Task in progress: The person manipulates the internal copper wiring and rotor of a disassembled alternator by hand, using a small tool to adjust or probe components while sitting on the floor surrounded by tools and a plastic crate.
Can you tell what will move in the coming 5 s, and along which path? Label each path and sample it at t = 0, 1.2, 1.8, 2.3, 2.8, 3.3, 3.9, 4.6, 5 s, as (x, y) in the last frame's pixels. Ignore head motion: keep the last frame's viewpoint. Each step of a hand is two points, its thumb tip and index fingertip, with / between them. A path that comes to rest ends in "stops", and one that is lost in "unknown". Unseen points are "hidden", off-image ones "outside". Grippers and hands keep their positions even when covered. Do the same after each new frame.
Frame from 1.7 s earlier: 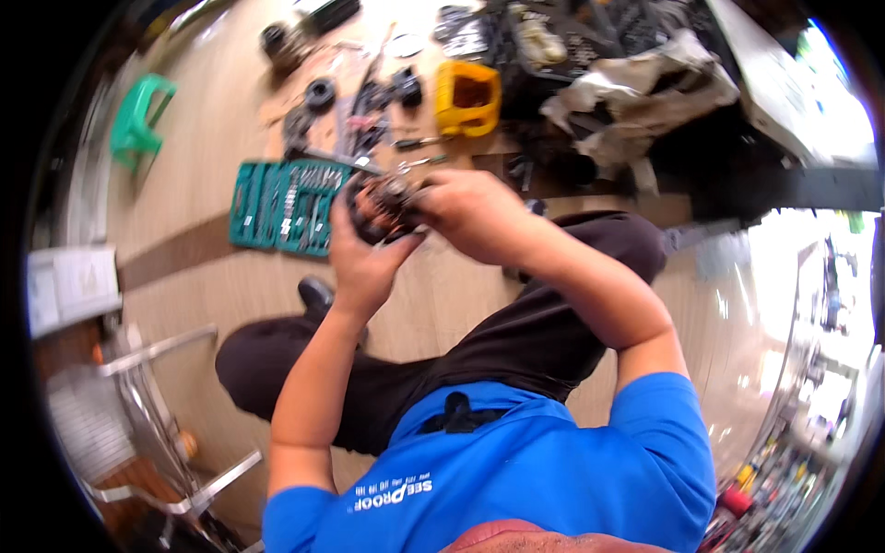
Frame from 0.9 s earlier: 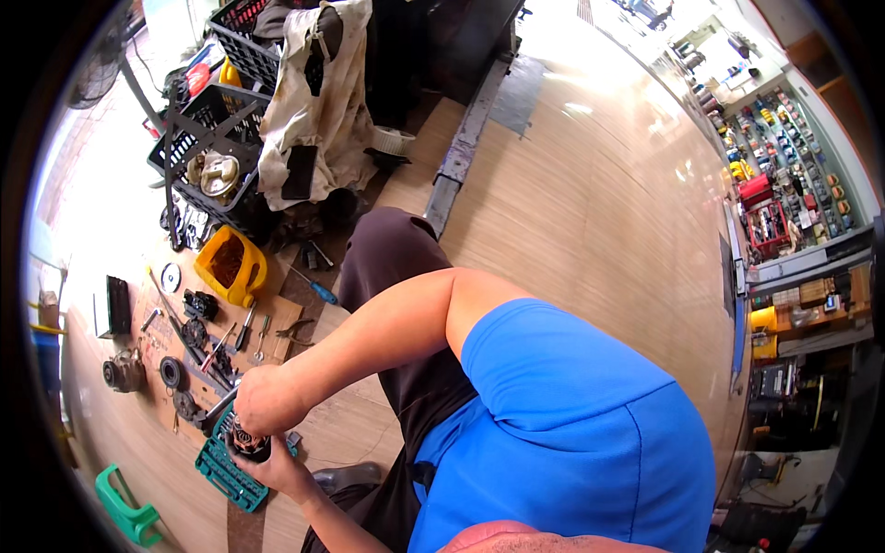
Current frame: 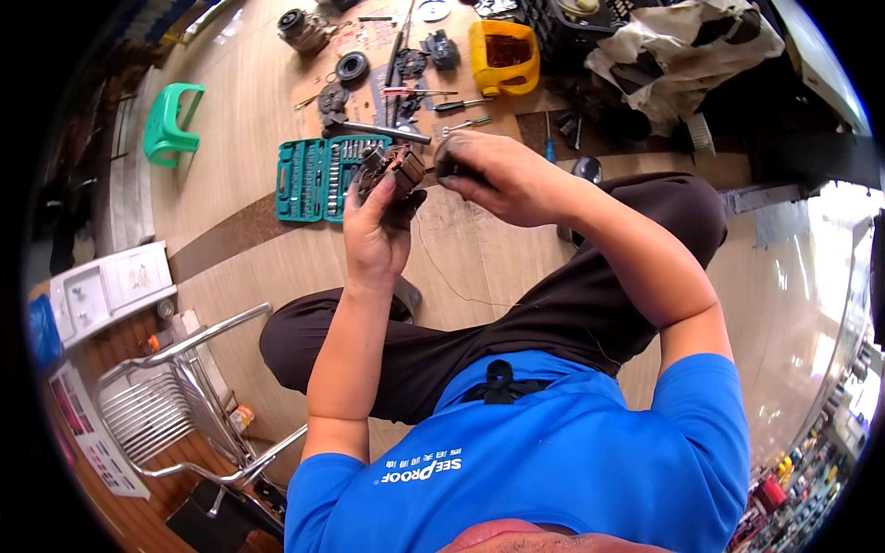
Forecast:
copper-wound motor rotor: (390, 174) (358, 177) (395, 186) (402, 198) (417, 204) (416, 193) (378, 180) (301, 175) (366, 178)
thin copper wire strand: (440, 270) (427, 191) (444, 203) (447, 180) (449, 169) (447, 160) (458, 188) (448, 173) (433, 164)
left hand: (384, 179)/(390, 154) (304, 188)/(374, 149) (352, 217)/(382, 146) (383, 224)/(390, 151) (409, 226)/(407, 158) (402, 206)/(405, 149) (340, 170)/(377, 149) (268, 180)/(285, 160) (353, 182)/(340, 152)
right hand: (449, 186)/(450, 168) (450, 213)/(433, 199) (449, 203)/(441, 178) (462, 188)/(456, 178) (468, 178)/(453, 159) (469, 166)/(458, 155) (494, 197)/(497, 199) (504, 178)/(503, 183) (460, 183)/(457, 138)

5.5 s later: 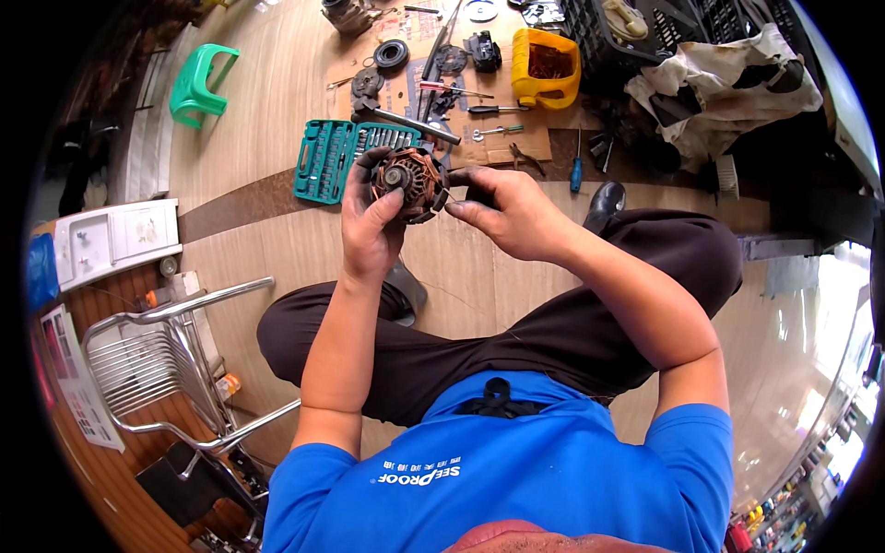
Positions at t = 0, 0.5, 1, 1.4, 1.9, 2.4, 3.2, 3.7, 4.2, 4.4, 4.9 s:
copper-wound motor rotor: (409, 185) (420, 184) (422, 185) (425, 185) (429, 183) (428, 185) (426, 181) (422, 177) (427, 190) (408, 180) (341, 152)
thin copper wire strand: (452, 202) (462, 207) (467, 205) (467, 206) (468, 203) (464, 205) (465, 201) (468, 200) (499, 145) (505, 146) (460, 207)
left hand: (397, 194)/(389, 149) (343, 174)/(401, 146) (339, 175)/(411, 149) (349, 169)/(411, 151) (391, 174)/(410, 149) (399, 180)/(411, 151) (412, 193)/(416, 147) (444, 217)/(403, 144) (428, 228)/(412, 147) (376, 202)/(393, 140) (303, 166)/(328, 143)
right hand: (455, 210)/(449, 186) (467, 212)/(467, 196) (470, 207)/(470, 194) (470, 207)/(467, 194) (470, 205)/(469, 191) (468, 207)/(467, 195) (469, 205)/(469, 192) (477, 211)/(478, 199) (536, 152)/(529, 147) (538, 162)/(538, 161) (518, 227)/(514, 227)

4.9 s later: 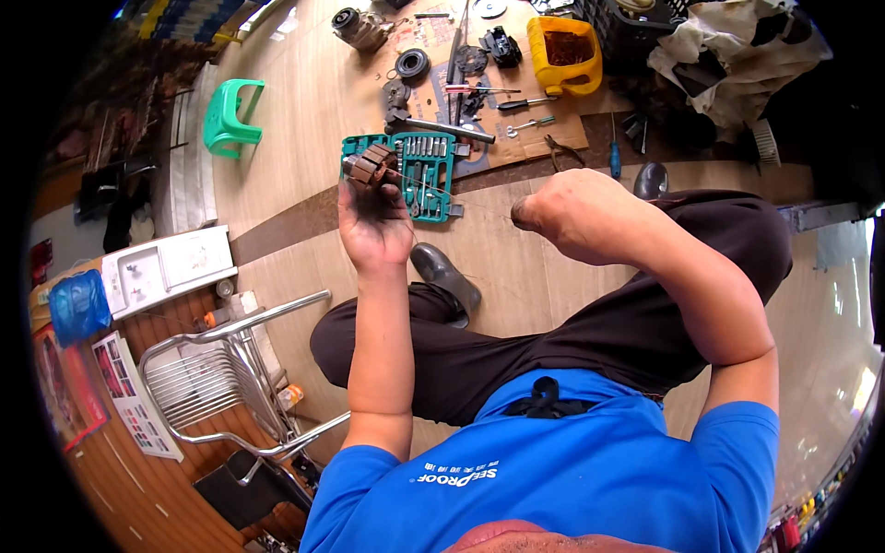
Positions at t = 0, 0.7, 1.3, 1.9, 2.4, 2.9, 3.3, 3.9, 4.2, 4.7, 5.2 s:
copper-wound motor rotor: (371, 167) (346, 174) (439, 179) (437, 191) (386, 173) (392, 184) (338, 171) (305, 183) (320, 173) (371, 178) (425, 196)
thin copper wire strand: (491, 207) (526, 164) (477, 199) (498, 139) (488, 186) (528, 118) (514, 195) (586, 192) (650, 223) (597, 282) (471, 225)
left hand: (336, 185)/(357, 161) (310, 190)/(333, 164) (430, 208)/(424, 152) (449, 232)/(416, 152) (345, 194)/(368, 153) (389, 211)/(370, 145) (304, 199)/(316, 154) (312, 200)/(286, 172) (331, 198)/(296, 157) (392, 214)/(346, 144) (444, 241)/(400, 150)
right hand: (550, 221)/(547, 222) (607, 169)/(601, 171) (478, 209)/(479, 186) (519, 137)/(520, 129) (530, 200)/(530, 201) (580, 106)/(571, 92) (571, 207)/(570, 204) (744, 214)/(740, 196) (769, 293)/(769, 285) (719, 387)/(727, 355) (460, 239)/(462, 226)

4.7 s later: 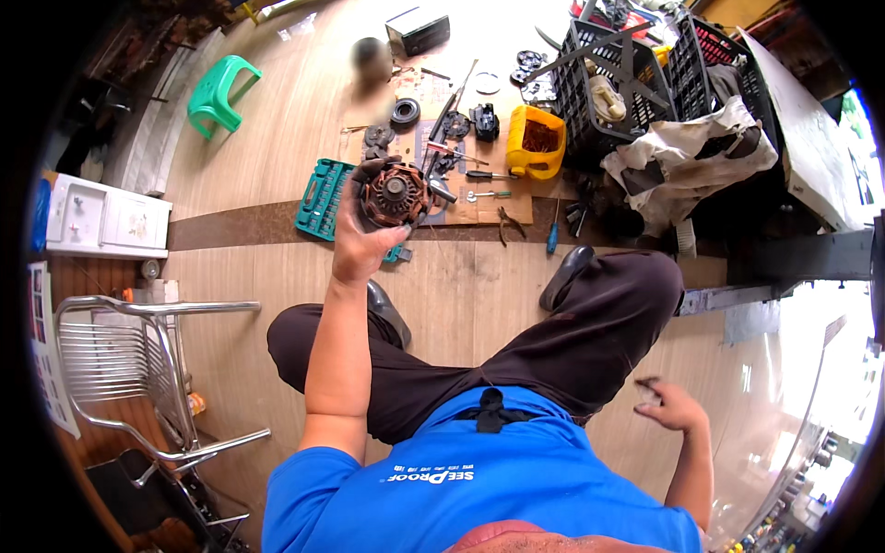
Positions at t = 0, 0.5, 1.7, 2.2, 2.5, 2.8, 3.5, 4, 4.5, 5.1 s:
copper-wound motor rotor: (394, 195) (435, 221) (424, 211) (409, 209) (414, 212) (412, 212) (426, 211) (402, 193) (376, 202) (369, 203)
thin copper wire strand: (553, 304) (459, 254) (452, 293) (463, 267) (456, 282) (447, 281) (551, 222) (511, 343) (541, 335) (562, 307)
left hand: (404, 229)/(381, 160) (442, 260)/(424, 181) (414, 230)/(411, 176) (374, 193)/(414, 188) (377, 193)/(418, 194) (376, 193)/(412, 193) (417, 212)/(424, 178) (364, 185)/(393, 173) (343, 188)/(371, 179) (334, 195)/(370, 181)
right hand: (636, 410)/(640, 387) (454, 260)/(447, 255) (465, 316)/(470, 324) (477, 282)/(479, 286) (468, 290)/(472, 299) (454, 292)/(459, 304) (600, 232)/(588, 245) (557, 323)/(557, 324) (601, 356)/(598, 356) (686, 355)/(686, 357)

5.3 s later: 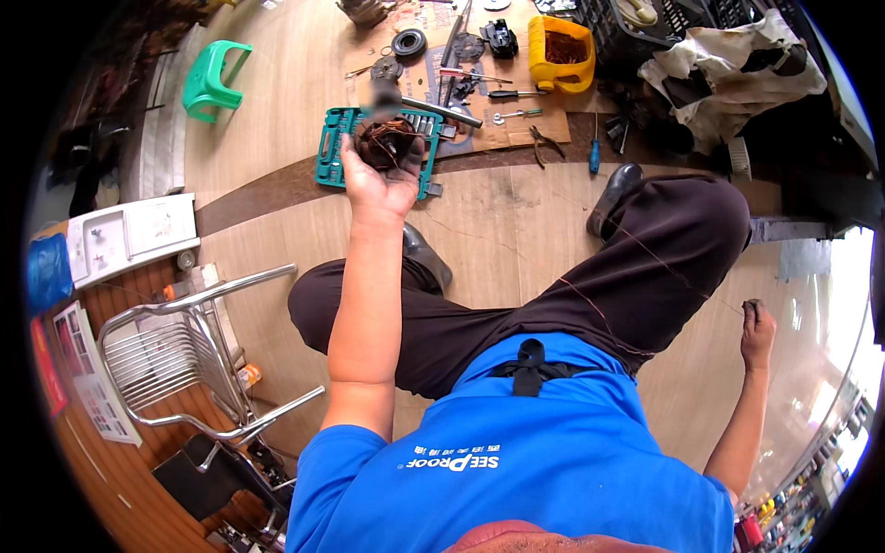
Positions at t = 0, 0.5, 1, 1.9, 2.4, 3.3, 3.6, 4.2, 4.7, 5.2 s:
copper-wound motor rotor: (386, 142) (414, 138) (430, 147) (431, 142) (440, 164) (385, 135) (385, 139) (371, 142) (370, 143) (405, 151)
thin copper wire strand: (615, 235) (583, 266) (472, 209) (495, 245) (609, 119) (582, 172) (610, 181) (635, 184) (638, 173) (643, 214)
left hand: (343, 141)/(381, 117) (364, 131)/(409, 115) (419, 176)/(404, 121) (430, 166)/(411, 114) (415, 194)/(425, 121) (322, 148)/(390, 108) (320, 154)/(381, 114) (306, 158)/(356, 116) (333, 144)/(358, 120) (341, 153)/(387, 125)
right hand: (749, 305)/(747, 306) (706, 248)/(708, 205) (476, 190)/(477, 183) (521, 282)/(526, 276) (687, 123)/(689, 117) (668, 214)/(669, 202) (690, 220)/(692, 203) (711, 245)/(713, 224) (718, 244)/(718, 224) (722, 267)/(725, 255)

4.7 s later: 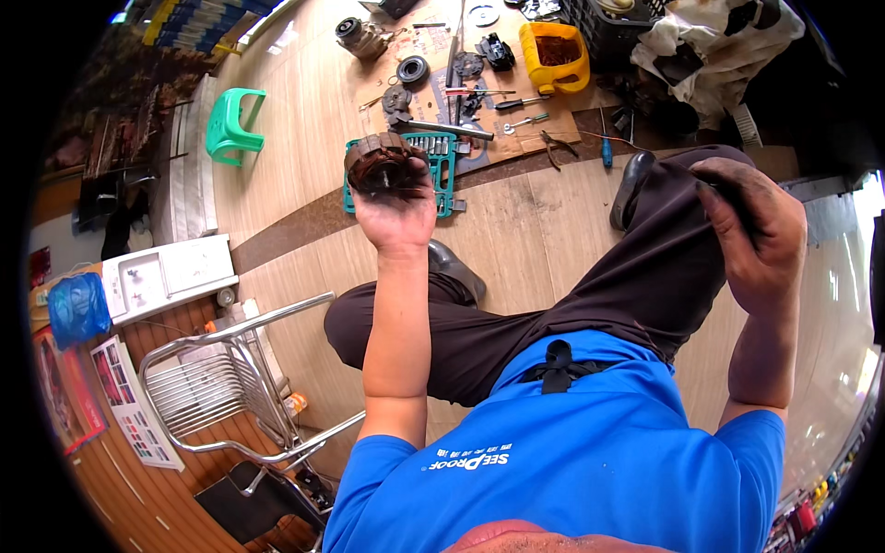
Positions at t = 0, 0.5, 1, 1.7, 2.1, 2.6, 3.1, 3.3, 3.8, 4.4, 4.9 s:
copper-wound motor rotor: (383, 165) (413, 166) (429, 189) (450, 200) (443, 189) (449, 182) (445, 161) (444, 160) (459, 167) (412, 160) (432, 162)
thin copper wire strand: (615, 140) (643, 187) (657, 218) (505, 222) (513, 169) (520, 162) (516, 180) (520, 185) (585, 142) (585, 182) (651, 155)
left hand: (350, 170)/(369, 145) (356, 175)/(393, 145) (389, 186)/(418, 157) (425, 203)/(445, 159) (401, 170)/(444, 153) (408, 163)/(445, 149) (401, 164)/(442, 142) (407, 164)/(438, 143) (464, 199)/(440, 141) (372, 175)/(404, 137) (443, 187)/(416, 138)
right hand: (709, 191)/(705, 171) (730, 223)/(731, 210) (754, 245)/(756, 246) (507, 231)/(515, 218) (539, 157)/(534, 145) (559, 150)/(553, 151) (563, 189)/(554, 189) (562, 200)/(560, 198) (639, 147)/(640, 132) (648, 195)/(664, 197) (747, 169)/(745, 155)

